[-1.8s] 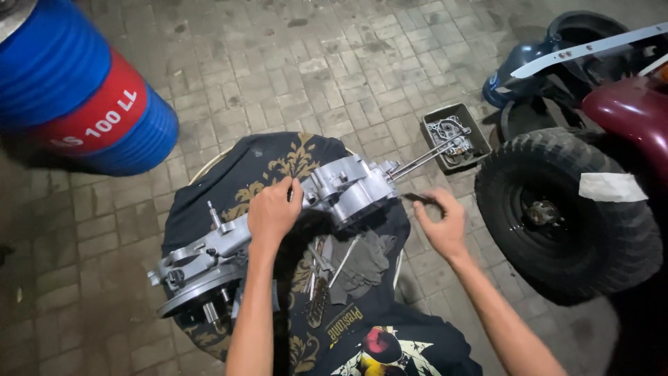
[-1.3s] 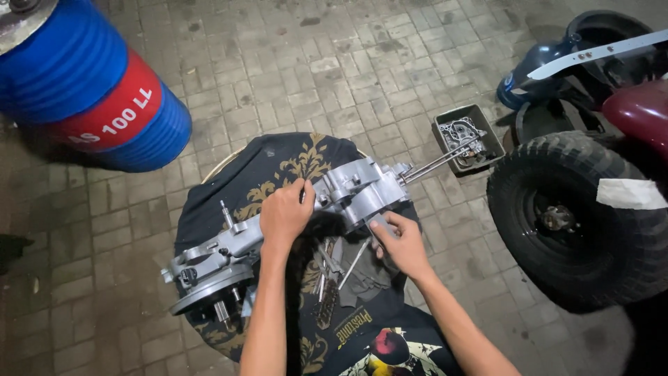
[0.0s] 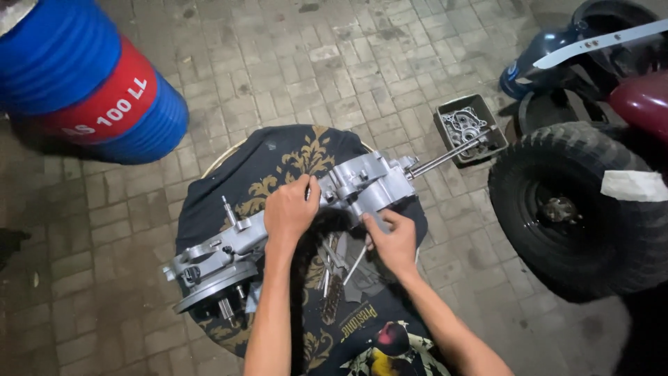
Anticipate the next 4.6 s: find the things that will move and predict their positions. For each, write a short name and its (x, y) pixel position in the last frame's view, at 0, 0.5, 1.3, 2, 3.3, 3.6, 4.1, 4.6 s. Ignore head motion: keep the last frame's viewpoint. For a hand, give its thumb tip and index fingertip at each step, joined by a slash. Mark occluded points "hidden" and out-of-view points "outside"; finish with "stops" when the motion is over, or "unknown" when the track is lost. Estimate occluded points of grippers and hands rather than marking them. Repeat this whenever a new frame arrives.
small gray sanding block: (380, 222) (376, 223) (380, 221) (380, 224) (384, 218) (384, 210) (375, 219) (367, 212)
right hand: (363, 215)/(368, 235) (365, 217)/(367, 235) (367, 214)/(370, 246) (365, 216)/(373, 249) (382, 210)/(390, 215) (380, 209)/(387, 208) (369, 217)/(379, 210) (361, 208)/(376, 205)

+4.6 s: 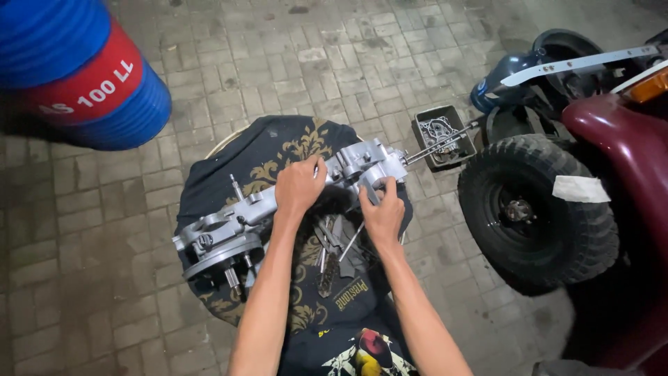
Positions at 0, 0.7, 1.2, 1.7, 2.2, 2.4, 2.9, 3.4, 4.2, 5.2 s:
small gray sanding block: (369, 192) (371, 195) (370, 193) (369, 190) (368, 190) (372, 198) (374, 199) (374, 199) (402, 210) (377, 185)
right hand: (364, 188)/(377, 186) (364, 190)/(376, 184) (362, 184)/(407, 175) (355, 175)/(406, 168) (357, 178)/(403, 164) (362, 186)/(405, 166) (363, 189)/(399, 166) (364, 188)/(399, 167) (399, 205)/(406, 193) (371, 192)/(379, 191)

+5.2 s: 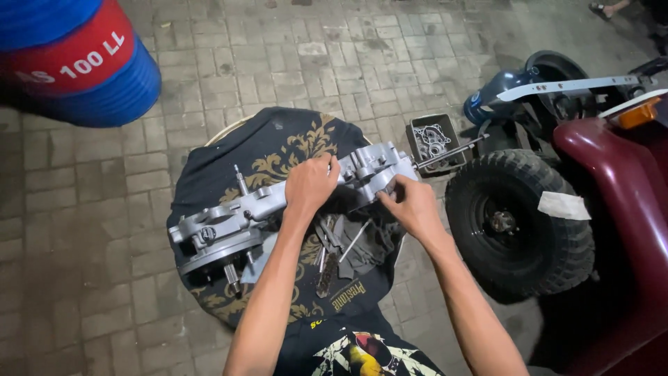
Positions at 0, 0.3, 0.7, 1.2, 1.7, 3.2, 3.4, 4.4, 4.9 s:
small gray sanding block: (388, 189) (377, 185) (377, 189) (374, 184) (379, 186) (384, 191) (378, 179) stops
right hand: (383, 196)/(390, 195) (375, 192)/(384, 190) (373, 197)/(382, 196) (372, 192)/(381, 190) (374, 191)/(386, 190) (375, 198)/(388, 199) (369, 187)/(383, 187) stops

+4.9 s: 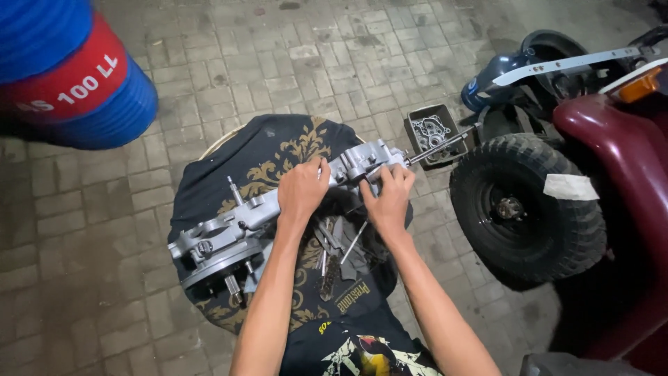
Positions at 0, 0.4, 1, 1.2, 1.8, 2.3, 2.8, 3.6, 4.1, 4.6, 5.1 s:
small gray sanding block: (373, 175) (372, 177) (373, 175) (377, 185) (377, 188) (378, 189) (376, 190) (399, 220) (385, 202) (376, 191) (377, 189)
right hand: (363, 184)/(377, 186) (365, 187)/(377, 185) (364, 183)/(376, 183) (366, 193)/(379, 192) (366, 194)/(381, 194) (366, 196)/(380, 196) (366, 198)/(376, 189) (400, 220)/(398, 220) (377, 197)/(386, 203) (364, 186)/(395, 154) (363, 183)/(393, 161)

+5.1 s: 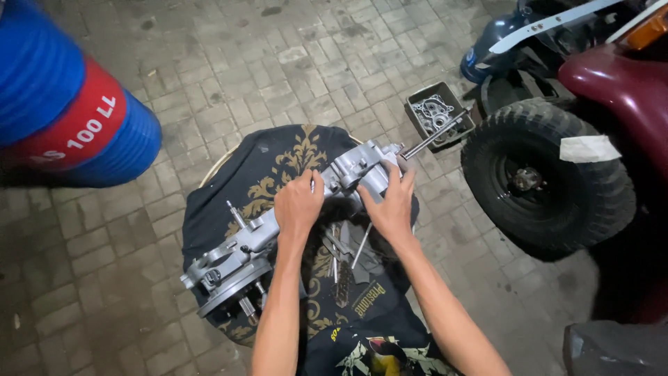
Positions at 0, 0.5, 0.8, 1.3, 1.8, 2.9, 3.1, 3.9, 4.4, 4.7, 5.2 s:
small gray sanding block: (372, 192) (380, 200) (369, 189) hidden hidden hidden hidden hidden hidden hidden (405, 155)
right hand: (357, 188)/(384, 161) (362, 192)/(381, 166) (356, 187)/(382, 168) (356, 197)/(385, 171) (357, 197)/(384, 167) (355, 216)/(372, 136) (372, 196)/(402, 123) (378, 187)/(382, 145) (373, 187)/(378, 143) (362, 187)/(378, 154) (391, 160)/(390, 149)

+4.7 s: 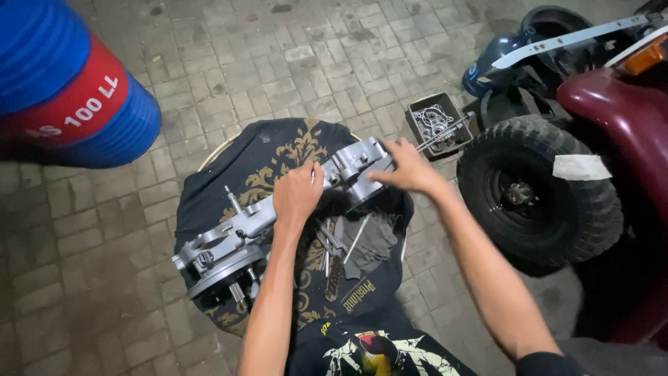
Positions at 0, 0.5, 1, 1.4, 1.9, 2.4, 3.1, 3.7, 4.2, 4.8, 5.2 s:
small gray sanding block: hidden (406, 154) (429, 188) (397, 171) (392, 198) (376, 204) (364, 216) (358, 207) (354, 202) stops
right hand: (362, 182)/(380, 152) (393, 158)/(393, 147) (429, 190)/(428, 170) (391, 181)/(392, 168) (385, 201)/(378, 187) (370, 214)/(368, 192) (363, 213)/(359, 215) (361, 197)/(363, 212) (357, 186)/(358, 192) (356, 187)/(365, 195) (351, 181)/(363, 191)

